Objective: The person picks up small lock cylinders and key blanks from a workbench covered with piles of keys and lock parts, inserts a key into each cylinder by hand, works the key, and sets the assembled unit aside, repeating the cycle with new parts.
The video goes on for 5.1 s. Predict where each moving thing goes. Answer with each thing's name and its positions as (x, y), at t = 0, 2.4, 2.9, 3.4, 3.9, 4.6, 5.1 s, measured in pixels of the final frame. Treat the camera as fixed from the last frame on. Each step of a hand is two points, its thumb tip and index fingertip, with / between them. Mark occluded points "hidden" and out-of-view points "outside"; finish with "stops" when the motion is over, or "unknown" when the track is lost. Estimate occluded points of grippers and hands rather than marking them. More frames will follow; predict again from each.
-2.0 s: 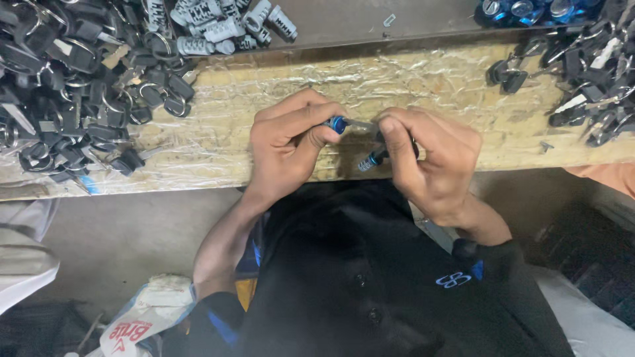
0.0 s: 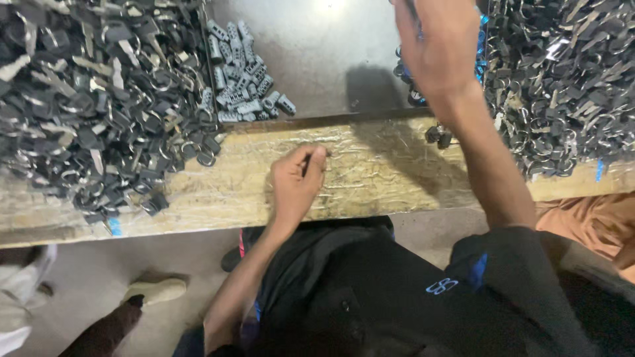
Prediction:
left hand: (322, 150)/(328, 154) (317, 161)/(314, 163) (309, 162)/(310, 164) (322, 161)/(325, 162) (348, 169)/(350, 170) (319, 163)/(319, 167) (301, 165)/(301, 166)
right hand: (388, 44)/(387, 40) (378, 35)/(381, 31) (383, 54)/(387, 48) (362, 140)/(362, 145) (367, 166)/(360, 168) (355, 109)/(352, 103) (327, 20)/(326, 20)

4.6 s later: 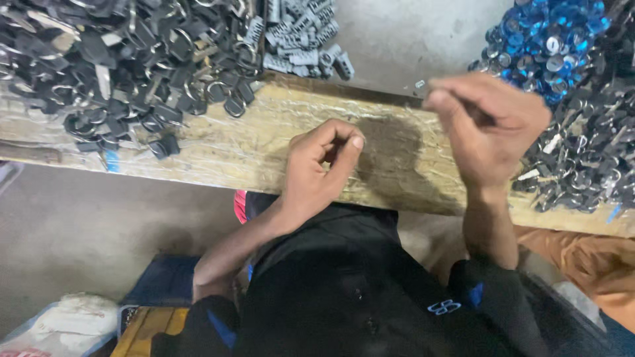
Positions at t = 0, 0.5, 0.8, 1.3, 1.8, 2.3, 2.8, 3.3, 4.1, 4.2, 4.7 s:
grey lock cylinder: hidden hidden hidden hidden hidden hidden (393, 59) (401, 164) (398, 176) (393, 170) (362, 162)
left hand: (359, 141)/(357, 145) (334, 135)/(334, 137) (337, 133)/(334, 137) (365, 147)/(372, 148) (370, 163)/(380, 159) (363, 151)/(368, 149) (353, 139)/(358, 141) (386, 155)/(390, 161) (392, 169)/(380, 170) (388, 166)/(380, 165) (357, 158)/(355, 151)
right hand: (425, 91)/(423, 84) outside outside (373, 154)/(383, 154) (381, 162)/(392, 155) (384, 145)/(384, 134) (395, 74)/(398, 49) (401, 168)/(409, 154) (404, 172)/(397, 161) (401, 169)/(394, 158) (428, 151)/(425, 145)

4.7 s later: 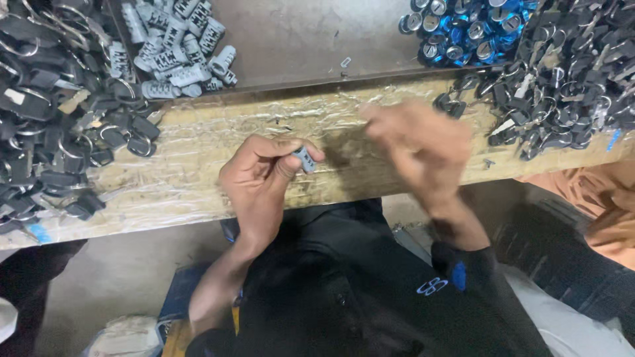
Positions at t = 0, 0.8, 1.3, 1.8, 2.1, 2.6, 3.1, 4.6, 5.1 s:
black key pair on ring: (449, 103) (449, 103) (449, 103) (449, 103) (449, 103) (444, 120) (381, 155) (337, 122) (337, 122)
grey lock cylinder: (306, 160) (310, 151) (313, 153) (347, 212) (368, 186) (345, 161) (329, 169) (311, 126) (311, 126)
blue lock cap: hidden (394, 19) (354, 105) (352, 201) (363, 180) (345, 158) (336, 166) (322, 130) (322, 130)
left hand: (300, 157)/(295, 150) (314, 153)/(314, 149) (315, 149)/(313, 147) (340, 197)/(341, 185) (365, 176)/(371, 169) (344, 158)/(342, 149) (332, 166)/(337, 156) (327, 166)/(341, 158) (306, 140)/(302, 137)
right hand: (376, 130)/(368, 125) (403, 27)/(400, 11) (364, 106)/(363, 100) (336, 223)/(352, 193) (358, 195)/(372, 186) (437, 134)/(455, 121) (376, 161)/(385, 155) (356, 157)/(337, 152) unknown

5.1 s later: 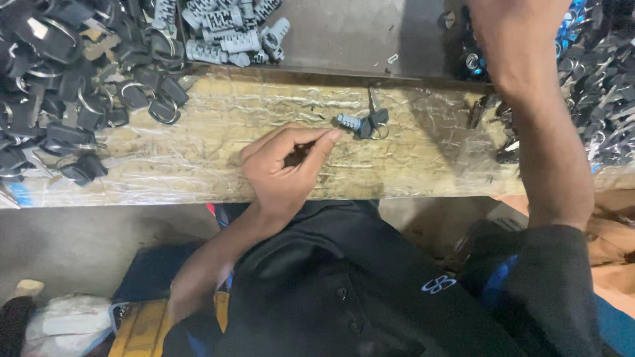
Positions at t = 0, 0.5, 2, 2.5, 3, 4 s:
left hand: (332, 132)/(329, 128) (326, 130)/(322, 127) (330, 124)/(334, 127) (330, 115)/(329, 118) (314, 106)/(317, 110) (337, 141)/(347, 134)

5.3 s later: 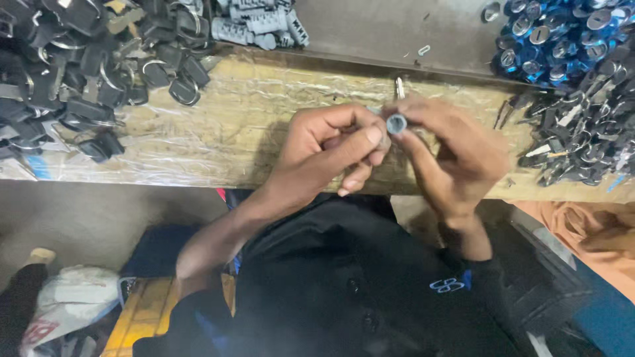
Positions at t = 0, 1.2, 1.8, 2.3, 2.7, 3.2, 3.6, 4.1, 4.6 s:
black key pair on ring: (400, 94) (400, 94) (400, 94) (400, 94) (400, 94) (400, 94) (391, 112) (398, 174) (386, 163)
grey lock cylinder: (372, 113) (372, 113) (372, 113) (372, 113) (372, 113) (372, 113) (366, 114) (363, 185) (381, 174)
blue lock cap: (386, 120) (386, 120) (386, 120) (386, 120) (386, 120) (386, 120) (379, 115) (381, 186) hidden
grey lock cylinder: (396, 124) (395, 175) (371, 148) (369, 144) (382, 176) (389, 189) (328, 146) (344, 153) (333, 146)
blue lock cap: (491, 12) hidden hidden hidden (400, 168) (397, 185) (341, 146) (362, 159) (348, 153)
left hand: (369, 133)/(377, 147) (394, 183)/(390, 166) (364, 140)/(370, 136) (365, 138)/(370, 130) (382, 168)/(384, 163) (398, 187)/(406, 179) (335, 148)/(336, 139) (357, 162)/(358, 141) (322, 146)/(352, 136)
right hand: (400, 121)/(409, 100) (384, 175)/(405, 167) (486, 36)/(487, 25) (457, 21)/(465, 12) (391, 172)/(402, 162) (369, 186)/(387, 183) (378, 127)/(396, 101) (397, 159)/(394, 154) (385, 158)/(384, 151)

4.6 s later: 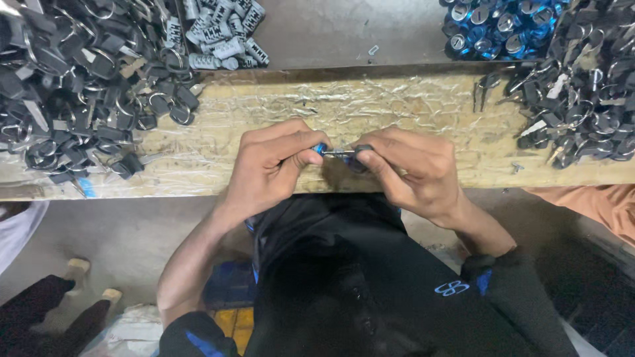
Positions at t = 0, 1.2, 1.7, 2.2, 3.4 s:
black key pair on ring: (359, 156) (359, 134) hidden hidden hidden
grey lock cylinder: (354, 166) (355, 147) hidden hidden hidden
grey lock cylinder: (315, 150) (343, 132) hidden hidden hidden
blue lock cap: (320, 150) (349, 130) hidden hidden hidden
left hand: (307, 151)/(329, 138) (348, 134)/(351, 120) (334, 117)/(335, 122) (352, 121)/(350, 111) (343, 129)/(348, 130)
right hand: (364, 153)/(362, 148) (361, 136)/(362, 135) unknown

